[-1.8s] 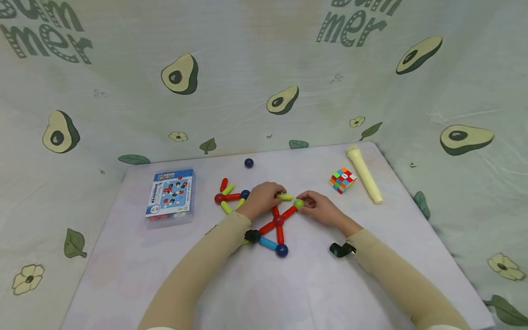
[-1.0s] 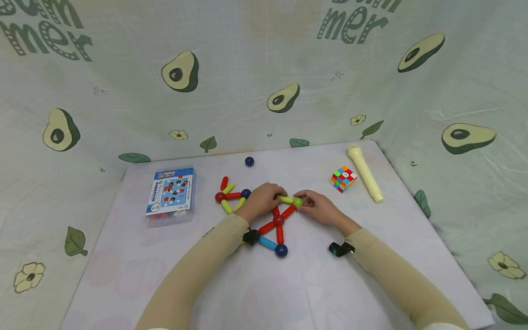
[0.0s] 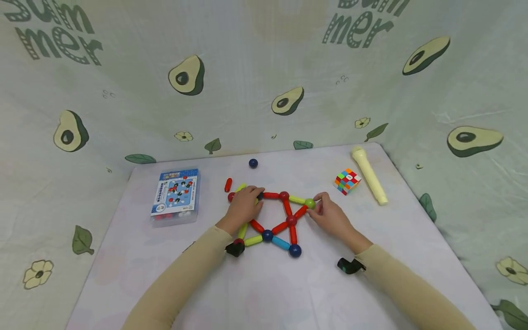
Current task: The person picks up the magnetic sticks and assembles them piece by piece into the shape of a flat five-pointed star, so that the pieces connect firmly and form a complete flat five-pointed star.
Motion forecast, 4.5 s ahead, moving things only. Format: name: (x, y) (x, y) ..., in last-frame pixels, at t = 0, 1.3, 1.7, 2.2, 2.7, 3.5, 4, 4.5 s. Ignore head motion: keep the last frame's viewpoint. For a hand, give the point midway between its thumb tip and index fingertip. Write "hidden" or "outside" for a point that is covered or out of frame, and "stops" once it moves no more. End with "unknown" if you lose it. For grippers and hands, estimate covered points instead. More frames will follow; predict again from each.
magnetic stick and ball star frame: (269, 214) (282, 212) stops
lime green magnetic stick: (298, 200) (264, 187) stops
lime green magnetic stick: (242, 188) (253, 246) (260, 248) (259, 247) (261, 251) (253, 237) (254, 225) (254, 223)
left hand: (264, 198) (262, 227) (264, 228) (266, 253) (270, 259) (262, 241) (261, 229) (257, 227)
right hand: (311, 209) (318, 194) (309, 199) (286, 229) (277, 234) (279, 234) (274, 231) (266, 228)

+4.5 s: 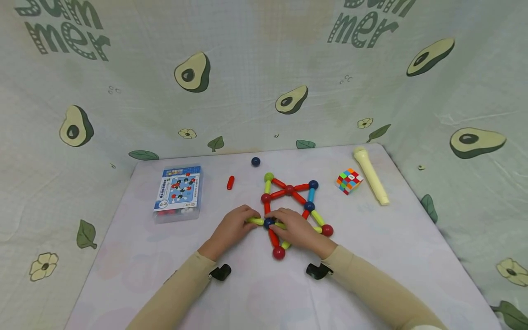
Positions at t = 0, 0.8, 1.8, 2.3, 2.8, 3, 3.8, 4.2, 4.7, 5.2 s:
red magnetic stick: (230, 182) (230, 182) (251, 203) (256, 199) (261, 196) stops
dark blue magnetic ball: (256, 161) (256, 161) (256, 161) (256, 161) (256, 161) (256, 161) (256, 161) (259, 159) (280, 145) (280, 145)
left hand: (259, 225) (234, 194) (250, 206) (255, 204) (254, 201) (253, 201) (249, 167) (256, 161) (253, 162) (258, 167)

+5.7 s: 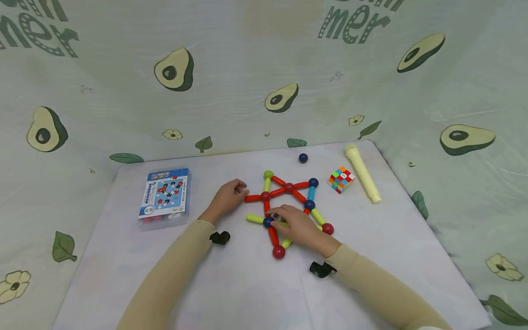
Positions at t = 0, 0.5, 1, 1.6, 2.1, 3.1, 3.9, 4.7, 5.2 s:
dark blue magnetic ball: (303, 158) (303, 158) hidden hidden (316, 172) (289, 183) (251, 199) (233, 204) (229, 204)
left hand: (247, 191) (248, 214) (250, 220) (250, 220) (250, 220) (250, 220) (247, 216) (241, 201) (237, 202)
right hand: (271, 221) (312, 176) (331, 165) (328, 167) (321, 166) (294, 178) (259, 195) (243, 199) (250, 199)

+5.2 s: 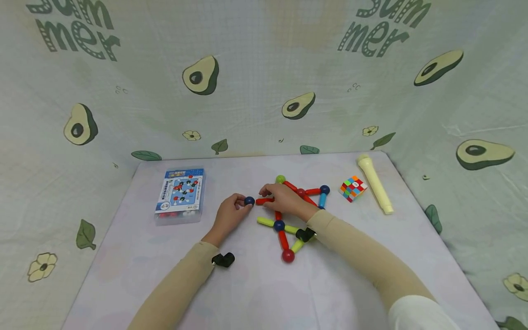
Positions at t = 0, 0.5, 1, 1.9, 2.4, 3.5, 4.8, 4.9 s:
magnetic stick and ball star frame: (297, 213) (297, 213) (297, 213) (296, 214) (294, 211) (282, 210) stops
dark blue magnetic ball: (249, 201) (251, 202) (251, 207) (253, 212) (251, 206) (240, 201) hidden hidden
left hand: (250, 204) (252, 202) (252, 208) (254, 214) (251, 207) (267, 211) (267, 200) (267, 200)
right hand: (262, 201) (263, 202) (273, 227) (270, 224) (306, 210) (305, 199) (286, 192) (286, 191)

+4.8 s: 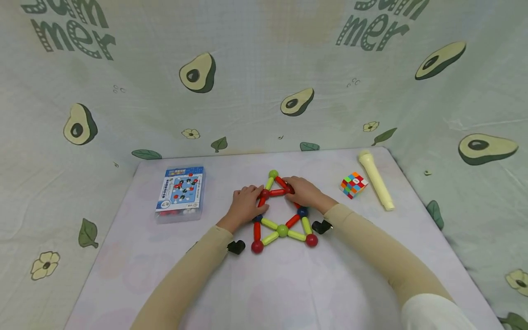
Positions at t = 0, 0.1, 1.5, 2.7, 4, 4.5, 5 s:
left hand: (267, 198) (267, 198) (284, 236) (266, 226) (270, 232) (243, 202) (235, 195)
right hand: (286, 189) (286, 189) (299, 218) (301, 215) (298, 221) (317, 195) (312, 199)

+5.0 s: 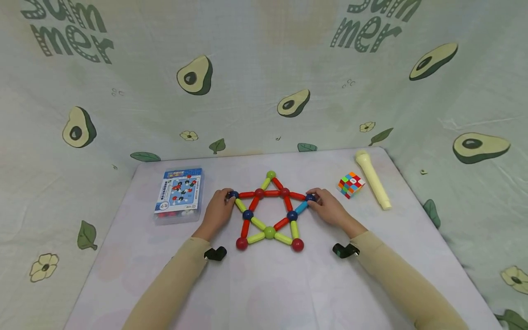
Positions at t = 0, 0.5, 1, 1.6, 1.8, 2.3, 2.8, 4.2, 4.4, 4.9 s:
left hand: (233, 196) (233, 197) (250, 199) (260, 198) (255, 197) (251, 199) (250, 205) (246, 199) stops
right hand: (310, 199) (310, 199) (295, 196) (283, 195) (285, 194) (292, 194) (290, 202) (286, 198) (287, 197) (302, 191)

